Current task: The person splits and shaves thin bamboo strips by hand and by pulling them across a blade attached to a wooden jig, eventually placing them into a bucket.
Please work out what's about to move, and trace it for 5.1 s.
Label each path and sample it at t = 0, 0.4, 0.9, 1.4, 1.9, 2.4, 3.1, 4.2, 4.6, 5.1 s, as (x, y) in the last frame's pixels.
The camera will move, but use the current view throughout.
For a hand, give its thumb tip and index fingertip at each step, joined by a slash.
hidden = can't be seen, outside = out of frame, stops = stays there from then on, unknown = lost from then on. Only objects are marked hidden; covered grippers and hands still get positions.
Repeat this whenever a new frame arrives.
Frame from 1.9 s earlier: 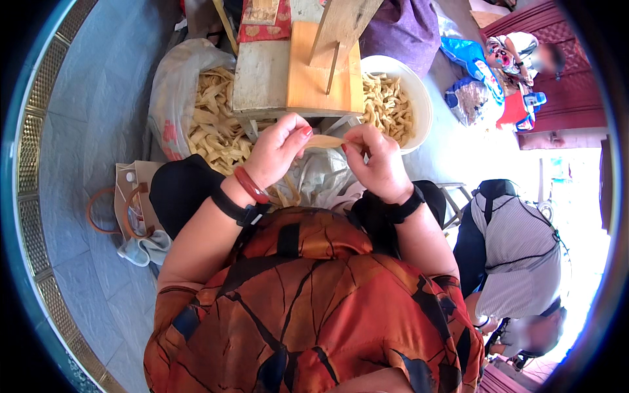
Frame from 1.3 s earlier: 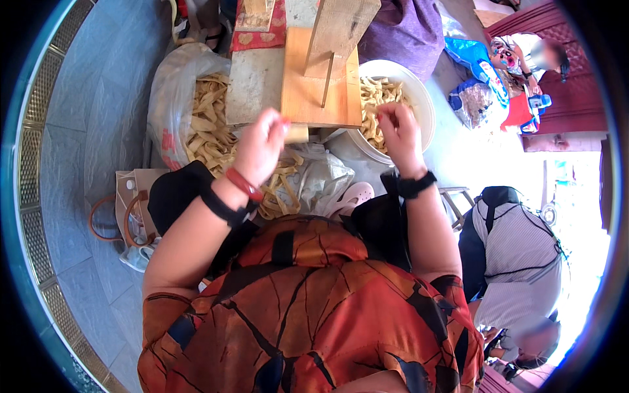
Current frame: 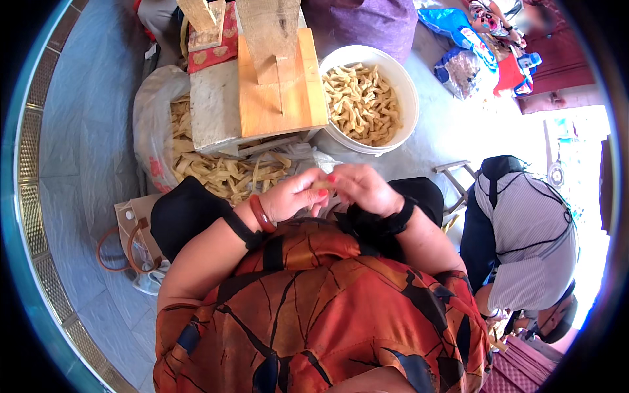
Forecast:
pale yellow flat strip: (321, 184) (356, 130) hidden hidden hidden hidden hidden hidden hidden hidden
long pale yellow flat strip: hidden hidden hidden hidden (275, 176) (267, 177) (280, 192) (286, 202) (227, 220) (186, 196)
left hand: (323, 189)/(327, 190) (306, 189)/(305, 185) (305, 193)/(303, 184) (288, 212)/(288, 209) (277, 212)/(274, 209) (284, 207)/(279, 202) (228, 151)/(236, 165) (258, 214)/(267, 209) (142, 192)/(162, 153) (106, 190)/(105, 168)
right hand: (332, 178)/(333, 191) (365, 126)/(355, 126) (359, 128)/(353, 126) (336, 172)/(342, 177) (291, 173)/(286, 166) (281, 180)/(279, 172) (336, 191)/(333, 189) (322, 204)/(317, 185) (311, 237)/(294, 224) (312, 184)/(311, 175)

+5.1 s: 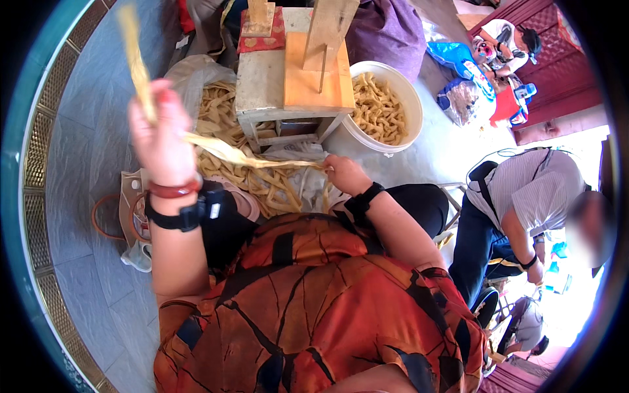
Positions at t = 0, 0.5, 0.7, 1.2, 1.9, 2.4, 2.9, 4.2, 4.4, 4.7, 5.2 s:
long pale yellow flat strip: (218, 148) (326, 157) (319, 159) (315, 163) (319, 177) (329, 160) (319, 149) (316, 122) (319, 77) (326, 101) (314, 86)
left hand: (162, 99)/(167, 82) (307, 158)/(313, 162) (313, 161)/(314, 166) (320, 167)/(319, 167) (320, 171)/(320, 169) (321, 158)/(328, 146) (317, 152)/(322, 148) (302, 118)/(300, 128) (303, 75)/(301, 84) (306, 97)/(301, 100) (298, 85)/(292, 87)
right hand: (327, 171)/(326, 164) (323, 159)/(316, 160) (332, 164)/(324, 155) (333, 163)/(334, 156) (326, 169)/(322, 163) (335, 150)/(327, 146) (330, 158)/(330, 147) (343, 124)/(343, 119) (342, 80)/(343, 76) (357, 95)/(358, 82) (340, 91)/(340, 87)

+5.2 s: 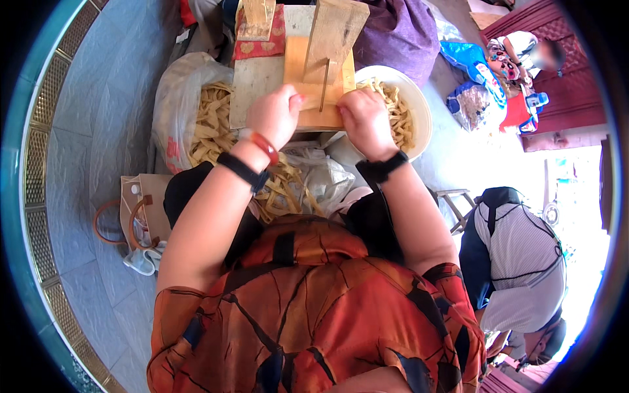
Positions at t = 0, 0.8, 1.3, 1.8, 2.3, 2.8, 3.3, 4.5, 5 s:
long pale yellow flat strip: (316, 102) (325, 165) (328, 181) (325, 166) (324, 163) (312, 182) (317, 140) (320, 206) (315, 198)
left hand: (299, 101)/(292, 102) (312, 173)/(328, 156) (327, 186)/(327, 173) (321, 174)/(323, 172) (315, 166)/(322, 163) (307, 151)/(306, 150) (300, 134)/(299, 146) (323, 220)/(323, 216) (324, 193)/(321, 190)
right hand: (345, 108)/(345, 105) (331, 197)/(324, 189) (333, 164)/(331, 166) (337, 172)/(340, 164) (323, 176)/(329, 176) (325, 182)/(330, 179) (347, 143)/(345, 137) (335, 219)/(335, 214) (323, 203)/(317, 192)

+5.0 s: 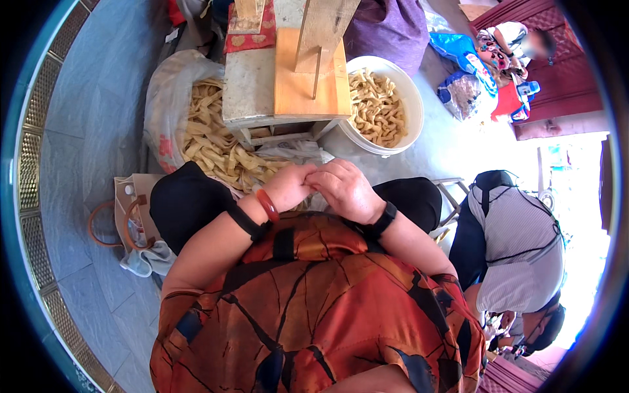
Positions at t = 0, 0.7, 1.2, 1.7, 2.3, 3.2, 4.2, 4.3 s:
long pale yellow flat strip: (311, 187) (318, 192) (317, 167) (320, 157) (302, 172) (316, 149) (316, 162) (312, 161)
left hand: (319, 182)/(316, 178) (318, 185)/(320, 183) (310, 170)/(311, 157) (310, 159)/(314, 157) (297, 143)/(296, 142) (311, 134)/(311, 145) (313, 165)/(312, 153) (314, 162)/(311, 152)
right hand: (318, 191)/(312, 179) (324, 178)/(324, 174) (319, 169)/(318, 159) (316, 167)/(321, 168) (316, 184)/(321, 178) (335, 150)/(330, 135) (324, 168)/(319, 155) (326, 165)/(320, 152)

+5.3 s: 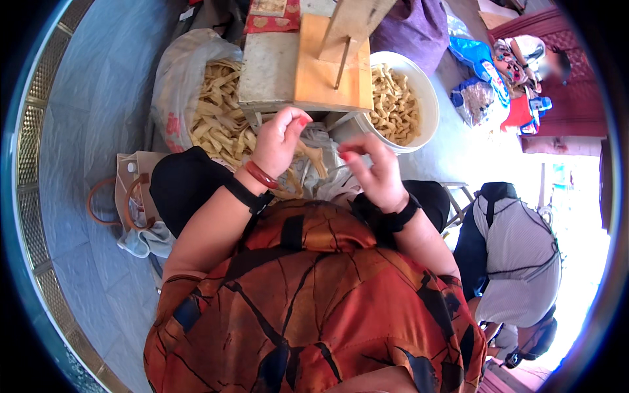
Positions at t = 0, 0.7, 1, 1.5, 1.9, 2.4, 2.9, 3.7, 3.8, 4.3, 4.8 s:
long pale yellow flat strip: (312, 155) (336, 75) (328, 106) (327, 148) (332, 164) (328, 150) (324, 141) (293, 143) (290, 140) (331, 143) (317, 77)
left hand: (305, 120)/(309, 122) (322, 69)/(316, 80) (318, 99)/(310, 109) (319, 147)/(331, 131) (330, 171)/(332, 160) (324, 158)/(328, 146) (317, 148)/(319, 144) (283, 114)/(288, 113) (282, 109)/(288, 110) (314, 132)/(312, 142) (307, 68)/(296, 76)
right hand: (339, 158)/(341, 154) (362, 82)/(363, 79) (380, 106)/(385, 82) (334, 179)/(328, 167) (336, 152)/(334, 151) (338, 149)/(339, 138) (324, 151)/(327, 154) (355, 159)/(359, 158) (363, 151)/(363, 144) (350, 148)/(352, 138) (375, 83)/(377, 77)

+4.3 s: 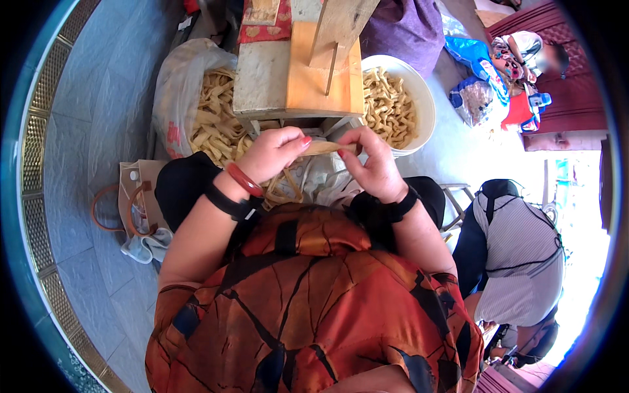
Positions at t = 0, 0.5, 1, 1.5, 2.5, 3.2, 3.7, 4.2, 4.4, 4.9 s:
long pale yellow flat strip: (323, 148) (309, 84) (300, 158) (348, 150) (322, 168) (319, 150) (307, 166) (329, 95) (317, 87) (353, 205)
left hand: (307, 139)/(305, 148) (298, 76)/(289, 84) (300, 95)/(312, 105) (326, 147)/(326, 156) (324, 175)/(327, 158) (310, 154)/(313, 150) (304, 142)/(305, 136) (316, 87)/(310, 97) (310, 76)/(302, 78) (348, 178)/(347, 199)
right hand: (342, 153)/(344, 143) (367, 87)/(369, 81) (308, 194)/(295, 191) (354, 176)/(361, 139) (327, 156)/(322, 153) (319, 169)/(321, 166) (323, 180)/(329, 174) (353, 100)/(354, 94) (355, 89)/(356, 83) (288, 198)/(278, 185)

